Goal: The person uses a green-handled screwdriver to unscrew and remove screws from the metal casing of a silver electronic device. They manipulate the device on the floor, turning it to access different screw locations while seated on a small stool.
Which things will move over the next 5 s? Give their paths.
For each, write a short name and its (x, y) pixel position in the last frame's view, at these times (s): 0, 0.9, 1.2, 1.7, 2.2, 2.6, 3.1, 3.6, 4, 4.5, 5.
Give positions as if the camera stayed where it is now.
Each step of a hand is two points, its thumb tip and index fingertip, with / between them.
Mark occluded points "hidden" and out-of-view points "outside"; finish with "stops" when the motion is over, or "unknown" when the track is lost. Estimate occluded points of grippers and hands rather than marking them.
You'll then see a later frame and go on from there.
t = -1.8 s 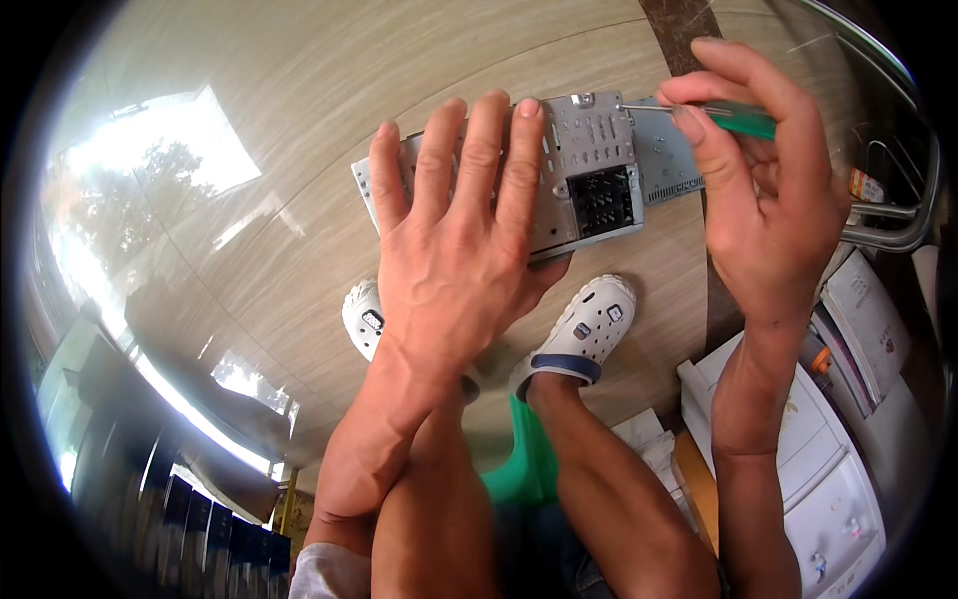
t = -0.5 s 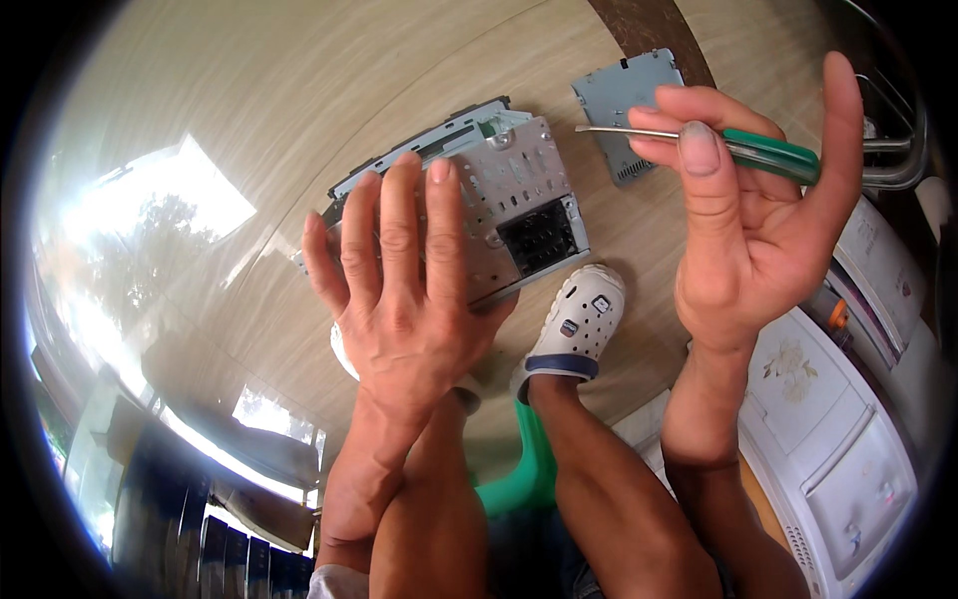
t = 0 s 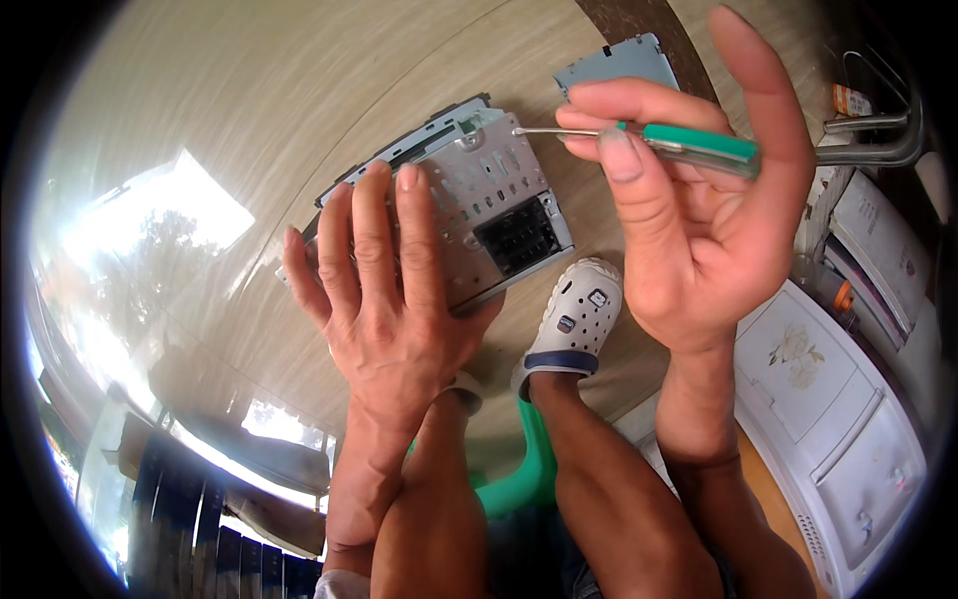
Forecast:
silver metal car stereo unit: (431, 210) (429, 214) (432, 210) (429, 214) (423, 216) (423, 216) (424, 218) (423, 228) (425, 222) stops
green-handled screwdriver: (653, 139) (647, 153) (643, 149) (627, 146) (566, 132) (615, 133) (612, 127) (619, 135) (617, 156) (635, 153) (634, 159)
small silver screw: (516, 132) (515, 134) (518, 132) (507, 127) (469, 138) (501, 129) (500, 130) (495, 147) (500, 146) (512, 141) (510, 137)
left hand: (470, 277)/(407, 162) (473, 278)/(405, 162) (479, 270)/(409, 159) (480, 267)/(409, 156) (485, 266)/(408, 158) (479, 274)/(418, 160) (474, 275)/(421, 162) (480, 270)/(428, 171) stops
right hand: (616, 118)/(734, 20) (611, 139)/(717, 33) (619, 145)/(713, 41) (602, 142)/(668, 41) (546, 132)/(584, 58) (586, 129)/(599, 91) (571, 124)/(595, 80) (574, 120)/(667, 13) (588, 154)/(631, 57) (607, 151)/(640, 97) (602, 145)/(651, 104)

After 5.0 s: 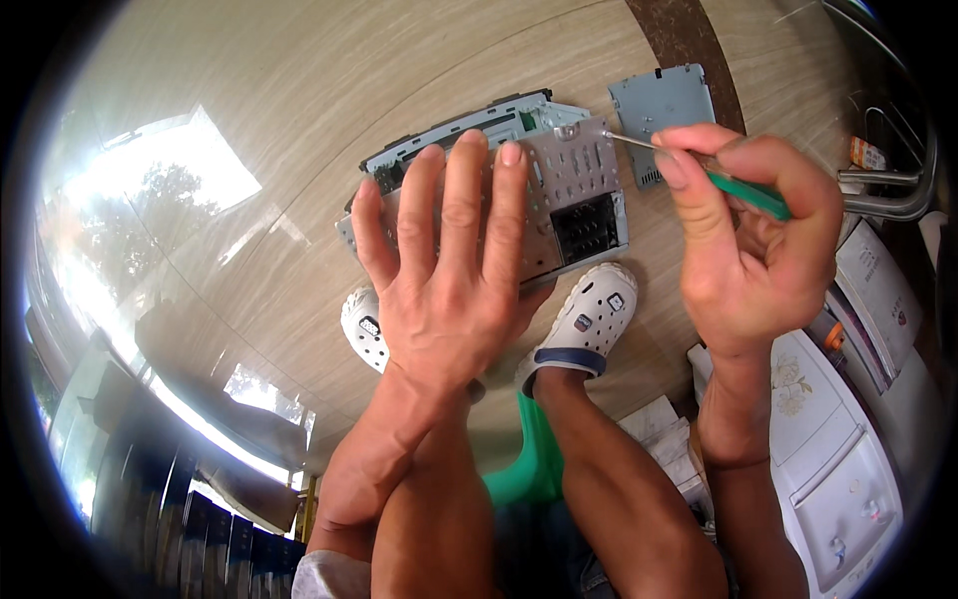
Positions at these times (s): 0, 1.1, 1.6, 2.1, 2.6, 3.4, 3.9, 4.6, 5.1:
silver metal car stereo unit: (486, 198) (484, 206) (488, 199) (484, 165) (468, 138) (456, 163) (499, 169) (497, 180) (484, 183)
green-handled screwdriver: (707, 174) (675, 186) (663, 171) (616, 113) hidden hidden (681, 126) (688, 154) hidden
left hand: (520, 262)/(508, 148) (528, 237)/(517, 160) (534, 229)/(526, 147) (539, 216)/(506, 103) (523, 185)/(476, 78) (509, 221)/(469, 107) (498, 230)/(475, 96) (487, 263)/(452, 112) (479, 275)/(395, 128)
right hand: (677, 157)/(732, 133) (600, 155)/(621, 126) (623, 120)/(629, 101) (591, 79)/(591, 58) (541, 61)/(545, 37) (534, 89)/(543, 73) (658, 92)/(655, 80) (672, 142)/(672, 131) (641, 121)/(639, 109)

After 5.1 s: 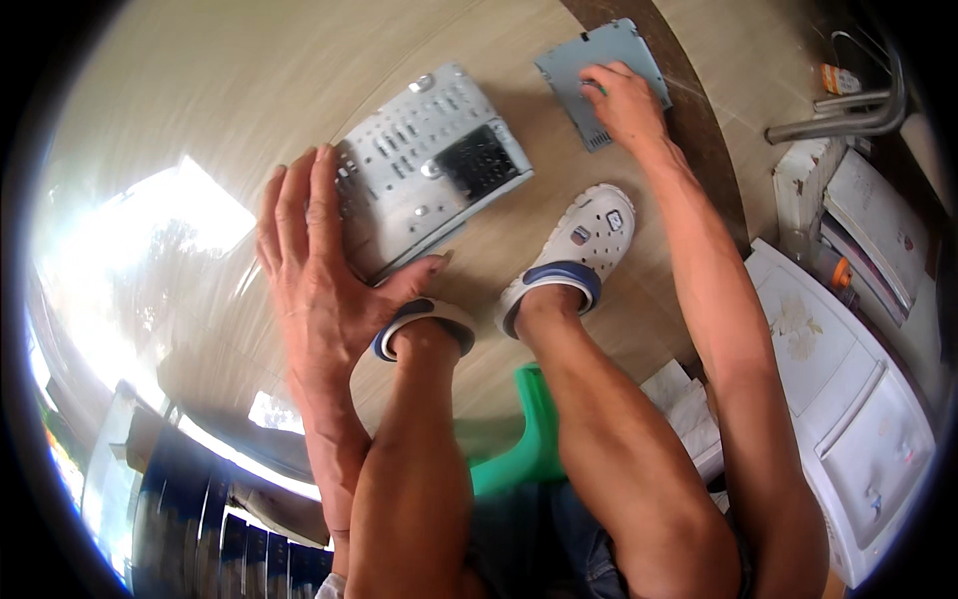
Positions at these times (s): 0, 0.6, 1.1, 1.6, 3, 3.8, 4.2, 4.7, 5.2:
green-handled screwdriver: hidden hidden (606, 200) (527, 239) (609, 184) (517, 267) (521, 268) (519, 261) (523, 257)
small silver screw: hidden hidden (526, 170) (471, 196) (461, 205) (420, 234) (423, 232) (428, 228) (432, 227)
left hand: (432, 260)/(325, 146) (439, 263)/(319, 148) (443, 260)/(327, 149) (440, 257)/(328, 148) (426, 263)/(359, 156) (438, 269)/(415, 180) stops
right hand: (588, 86)/(583, 75) (593, 86)/(590, 77) (531, 170)/(536, 151) (485, 197)/(477, 189) (571, 186)/(555, 137) (522, 309)/(540, 204) (518, 301)/(534, 215) (512, 283)/(527, 210) (516, 275)/(528, 209)

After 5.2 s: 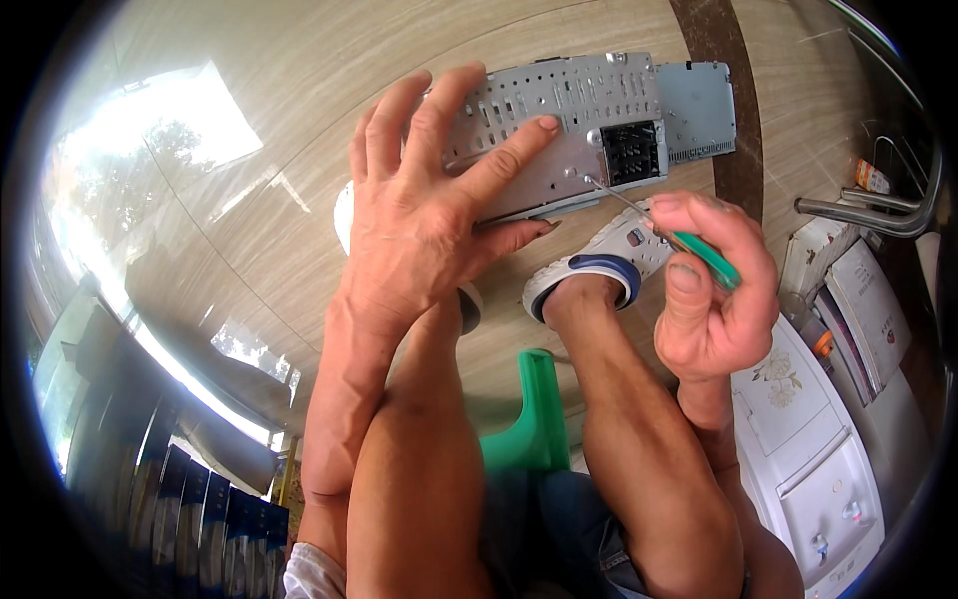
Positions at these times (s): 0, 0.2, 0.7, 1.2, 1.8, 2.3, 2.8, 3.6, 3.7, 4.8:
green-handled screwdriver: (672, 235) (671, 236) (666, 237) (666, 232) (659, 226) (642, 222) (646, 224) (649, 237) (653, 230) (654, 230)
left hand: (525, 225)/(547, 129) (525, 225)/(547, 129) (525, 222)/(549, 130) (527, 222)/(550, 128) (520, 218)/(555, 130) (523, 218)/(551, 133) (523, 224)/(539, 120) (523, 219)/(479, 74) (523, 218)/(478, 73) (521, 232)/(480, 86)
right hand: (657, 250)/(693, 196) (656, 250)/(687, 199) (643, 241)/(675, 197) (664, 235)/(719, 172) (658, 240)/(701, 174) (654, 227)/(664, 178) (637, 213)/(668, 165) (642, 233)/(671, 174) (649, 231)/(678, 172) (655, 227)/(677, 164)

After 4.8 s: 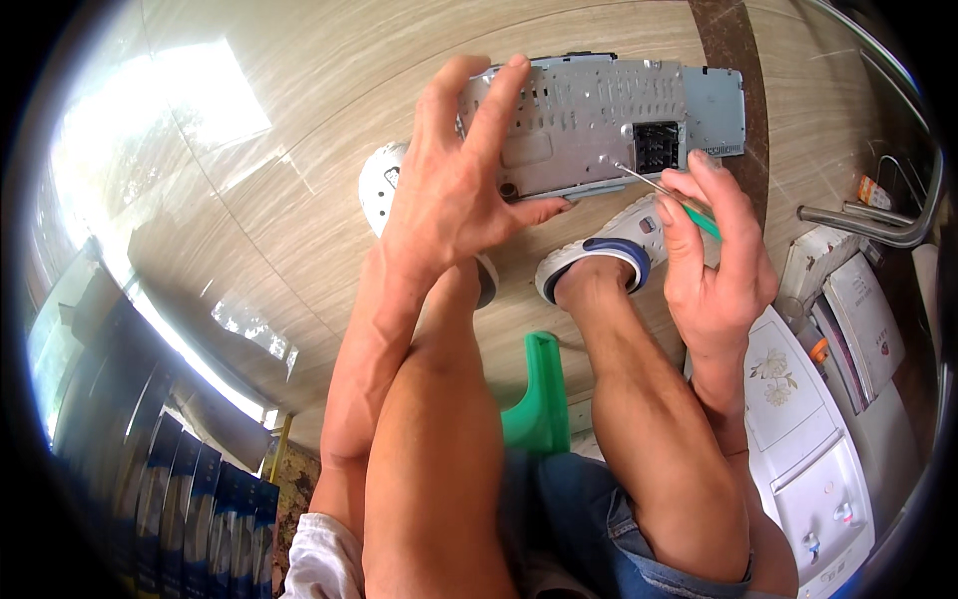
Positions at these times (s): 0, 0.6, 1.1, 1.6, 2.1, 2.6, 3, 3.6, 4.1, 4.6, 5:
silver metal car stereo unit: (575, 129) (576, 128) (576, 125) (572, 114) stops
green-handled screwdriver: (677, 202) (681, 190) (677, 194) (685, 171) (696, 162) (691, 158) (694, 157) (693, 156) (684, 169) stops
small silver screw: (617, 165) (618, 165) (618, 159) (620, 147) stops
left hand: (546, 206)/(524, 63) (539, 200)/(524, 63) (548, 198)/(525, 56) (539, 195)/(503, 36) (540, 195)/(483, 28) (526, 173)/(502, 37) (528, 169)/(506, 36) (525, 180)/(496, 47) stops
right hand: (676, 202)/(700, 143) (669, 191)/(699, 133) (672, 194)/(695, 134) (672, 174)/(689, 120) (679, 158)/(697, 109) (679, 154)/(696, 105) (680, 159)/(693, 98) (672, 150)/(691, 92) (684, 164)/(708, 90) (667, 170)/(699, 94) (663, 174)/(695, 95)

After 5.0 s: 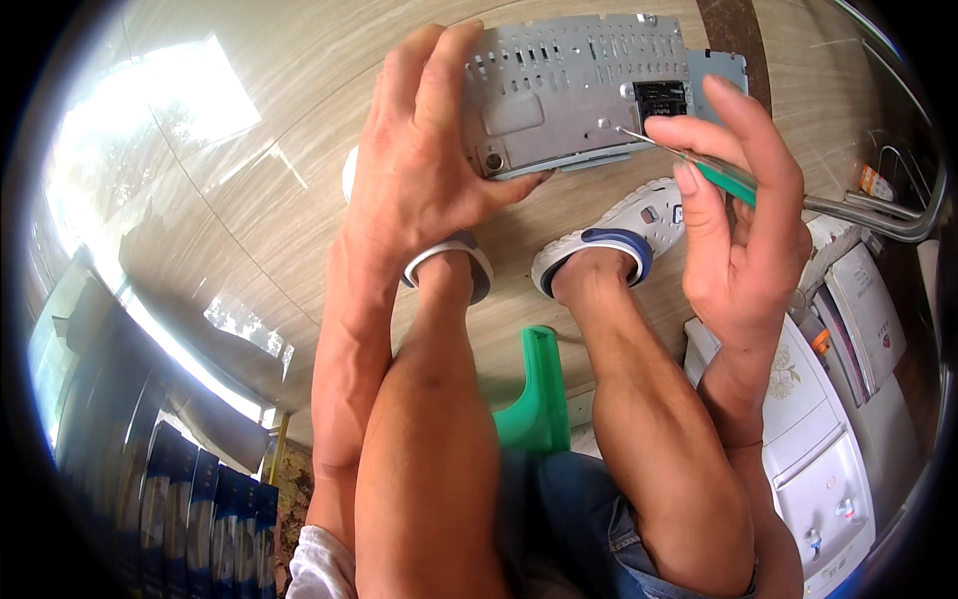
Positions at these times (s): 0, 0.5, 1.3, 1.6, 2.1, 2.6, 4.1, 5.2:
green-handled screwdriver: (696, 162) (695, 156) (683, 174) (688, 160) (813, 200) (753, 172) (769, 146) (654, 163)
small silver screw: (618, 129) (617, 128) (619, 130) (617, 132) (616, 130) (579, 138) (604, 135) hidden
small silver screw: hidden hidden hidden hidden hidden hidden (720, 111) (590, 147)
left hand: (523, 168)/(486, 22) (520, 166)/(487, 23) (523, 170)/(486, 25) (519, 169)/(485, 26) (523, 173)/(473, 24) (517, 190)/(438, 34) (539, 187)/(454, 33) (534, 186)/(477, 31)
right hand: (672, 164)/(710, 78) (671, 161)/(710, 77) (665, 163)/(673, 117) (660, 155)/(674, 128) (803, 184)/(837, 147) (741, 150)/(741, 144) (721, 119)/(718, 108) (600, 153)/(604, 141)

